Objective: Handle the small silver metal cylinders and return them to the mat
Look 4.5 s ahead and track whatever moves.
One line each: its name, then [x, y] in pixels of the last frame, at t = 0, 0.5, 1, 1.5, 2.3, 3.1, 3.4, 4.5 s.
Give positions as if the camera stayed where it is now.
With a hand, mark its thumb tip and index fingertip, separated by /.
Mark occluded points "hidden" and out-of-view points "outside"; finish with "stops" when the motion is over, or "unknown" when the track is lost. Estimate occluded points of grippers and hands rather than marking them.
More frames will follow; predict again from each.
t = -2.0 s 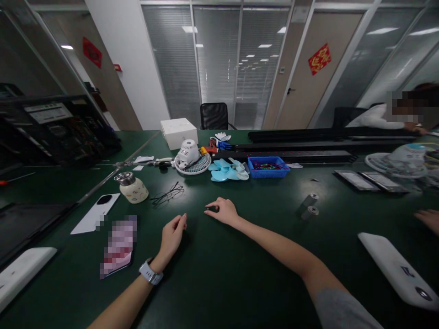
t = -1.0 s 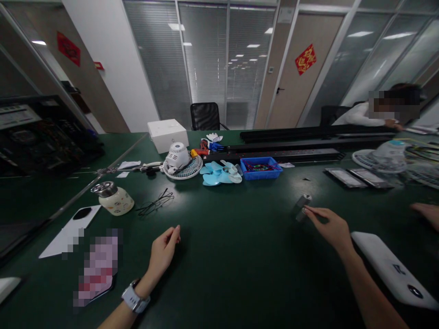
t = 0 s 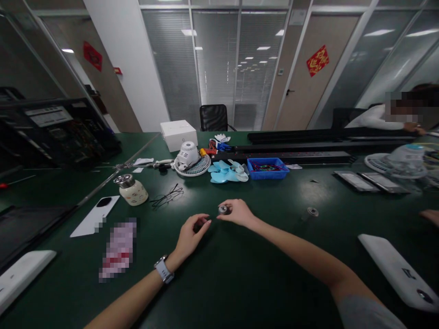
small silver metal cylinder: [223, 210] [215, 216] [220, 214] [300, 198] stops
tiny metal screw: hidden hidden [203, 218] [203, 218] [259, 191] hidden hidden hidden
left hand: [209, 222]/[209, 218] [209, 209]/[211, 207] [202, 218]/[202, 212] [191, 210]/[196, 208] [185, 213]/[191, 213] stops
right hand: [221, 217]/[220, 208] [210, 224]/[211, 215] [217, 221]/[221, 212] [292, 198]/[295, 192] [262, 194]/[258, 191] [305, 192]/[302, 190] [306, 193]/[303, 191] [305, 196]/[307, 189]

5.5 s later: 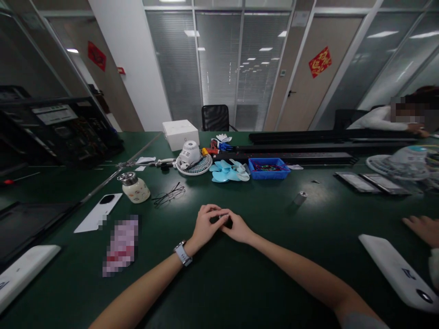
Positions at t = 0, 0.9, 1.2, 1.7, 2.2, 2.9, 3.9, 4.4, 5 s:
small silver metal cylinder: [300, 197] [300, 197] [300, 197] [300, 197] [300, 197] [300, 197] [224, 218] [220, 221] [280, 201]
small silver metal cylinder: [225, 220] [266, 215] [314, 215] stops
tiny metal screw: hidden hidden hidden hidden hidden hidden hidden [215, 214] [206, 221]
tiny metal screw: hidden [207, 218] [207, 218] [207, 218] [311, 203] hidden hidden hidden hidden
left hand: [226, 217]/[228, 212] [195, 213]/[200, 209] [194, 213]/[199, 212] [190, 214]/[198, 215] [193, 215]/[199, 217] [193, 215]/[199, 218] [215, 222]/[217, 213] [213, 215]/[215, 213] [201, 213]/[204, 210]
right hand: [220, 225]/[216, 214] [263, 220]/[261, 210] [307, 218]/[321, 204] [208, 223]/[207, 215] [310, 210]/[309, 205] [320, 215]/[319, 209] [223, 224]/[222, 214] [217, 229]/[218, 218] [275, 207]/[276, 202]

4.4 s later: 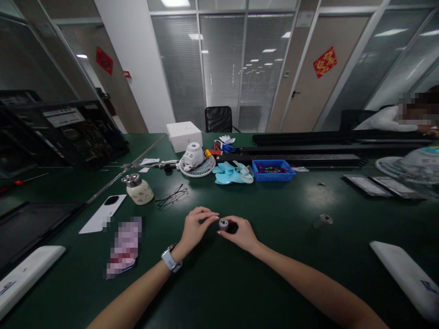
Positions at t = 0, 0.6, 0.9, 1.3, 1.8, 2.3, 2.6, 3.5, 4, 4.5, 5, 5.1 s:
small silver metal cylinder: [224, 225] [286, 205] [305, 203] stops
small silver metal cylinder: [324, 222] [324, 222] [324, 222] [324, 222] [324, 222] [324, 222] [324, 222] [319, 223] [253, 217] [233, 225] [229, 224] [230, 225]
tiny metal screw: [219, 218] [209, 225] [209, 225] [230, 215] [256, 202] hidden hidden hidden hidden hidden hidden hidden
left hand: [217, 219]/[219, 217] [204, 217]/[207, 213] [195, 212]/[200, 213] [193, 212]/[199, 215] [195, 213]/[200, 216] [197, 213]/[201, 217] [197, 213]/[201, 217] [200, 215]/[204, 217] [226, 226]/[226, 213] [235, 222]/[238, 217] [219, 223]/[220, 217] [216, 226]/[217, 220]
right hand: [220, 233]/[221, 222] [280, 211]/[281, 205] [292, 202]/[292, 193] [205, 231]/[201, 225] [261, 205]/[257, 202] [310, 195]/[311, 197] [311, 193]/[311, 195] [320, 233]/[319, 222] [251, 225]/[248, 213] [228, 230]/[226, 223] [227, 232]/[224, 220] [226, 232]/[223, 220]

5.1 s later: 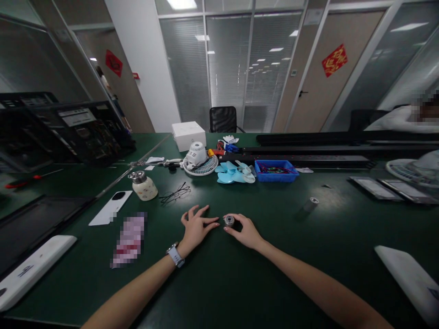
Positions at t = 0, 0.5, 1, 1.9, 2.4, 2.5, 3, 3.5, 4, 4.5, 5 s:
small silver metal cylinder: [311, 205] [311, 205] [311, 205] [311, 205] [311, 205] [311, 205] [311, 205] [311, 205] [311, 205] [313, 202] [231, 216]
small silver metal cylinder: [229, 222] [298, 219] [316, 219] [316, 219] [316, 219] [316, 219] [316, 219] [317, 222] stops
tiny metal screw: [219, 219] [213, 222] [213, 222] [326, 213] hidden hidden hidden hidden hidden hidden hidden
left hand: [216, 223]/[217, 217] [195, 215]/[202, 214] [192, 218]/[194, 225] [195, 219]/[196, 227] [195, 220]/[197, 227] [195, 219]/[197, 227] [195, 220]/[198, 227] [196, 220]/[198, 227] [195, 220]/[197, 227] [196, 220]/[198, 227] [217, 221]/[220, 214]
right hand: [226, 229]/[223, 217] [294, 224]/[290, 214] [252, 231]/[248, 215] [329, 214]/[327, 211] [323, 216]/[321, 213] [323, 216]/[321, 213] [321, 221]/[321, 209] [321, 224]/[325, 216] [319, 220]/[330, 209] [305, 205]/[310, 201] [230, 222]/[229, 211]

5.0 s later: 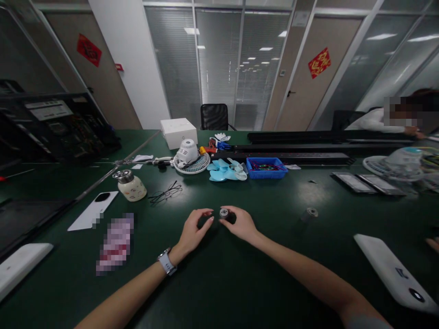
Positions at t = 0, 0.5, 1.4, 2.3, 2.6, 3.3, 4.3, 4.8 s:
small silver metal cylinder: [224, 214] [222, 216] [282, 198] [294, 197] stops
small silver metal cylinder: [309, 216] [309, 216] [309, 216] [309, 216] [309, 216] [309, 216] [229, 215] [228, 218]
tiny metal screw: hidden hidden [203, 217] [219, 212] hidden hidden hidden hidden
left hand: [210, 219]/[213, 212] [222, 211]/[223, 211] [190, 215]/[189, 228] [190, 214]/[189, 226] [193, 215]/[191, 227] [193, 215]/[191, 227] [226, 218]/[227, 208] [226, 211]/[228, 212]
right hand: [223, 220]/[222, 209] [219, 222]/[219, 213] [279, 202]/[280, 196] [224, 210]/[222, 207] [293, 190]/[293, 190] [296, 191]/[298, 192] [227, 222]/[225, 212] [223, 224]/[222, 214]

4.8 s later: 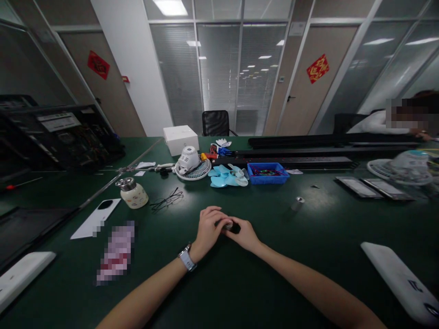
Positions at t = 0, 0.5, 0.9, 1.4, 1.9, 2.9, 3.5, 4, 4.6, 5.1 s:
small silver metal cylinder: [298, 204] [298, 204] [298, 204] [298, 204] [298, 204] [298, 204] [286, 205] [223, 226] [220, 226] [264, 213]
small silver metal cylinder: [228, 226] [229, 223] [309, 218] [314, 221] stops
tiny metal screw: hidden [209, 224] [206, 228] [206, 228] [265, 213] hidden hidden hidden hidden hidden
left hand: [226, 219]/[228, 219] [207, 226]/[209, 223] [186, 219]/[191, 218] [187, 220]/[192, 222] [188, 222]/[193, 224] [191, 223]/[194, 225] [193, 223]/[196, 225] [222, 226]/[225, 220] [210, 223]/[211, 221] [195, 219]/[200, 214]
right hand: [223, 232]/[222, 221] [227, 232]/[226, 220] [301, 222]/[305, 211] [214, 239]/[210, 224] [270, 219]/[266, 214] [319, 214]/[326, 203] [280, 210]/[281, 204] [220, 234]/[218, 224] [218, 233]/[218, 222] [261, 218]/[260, 210]

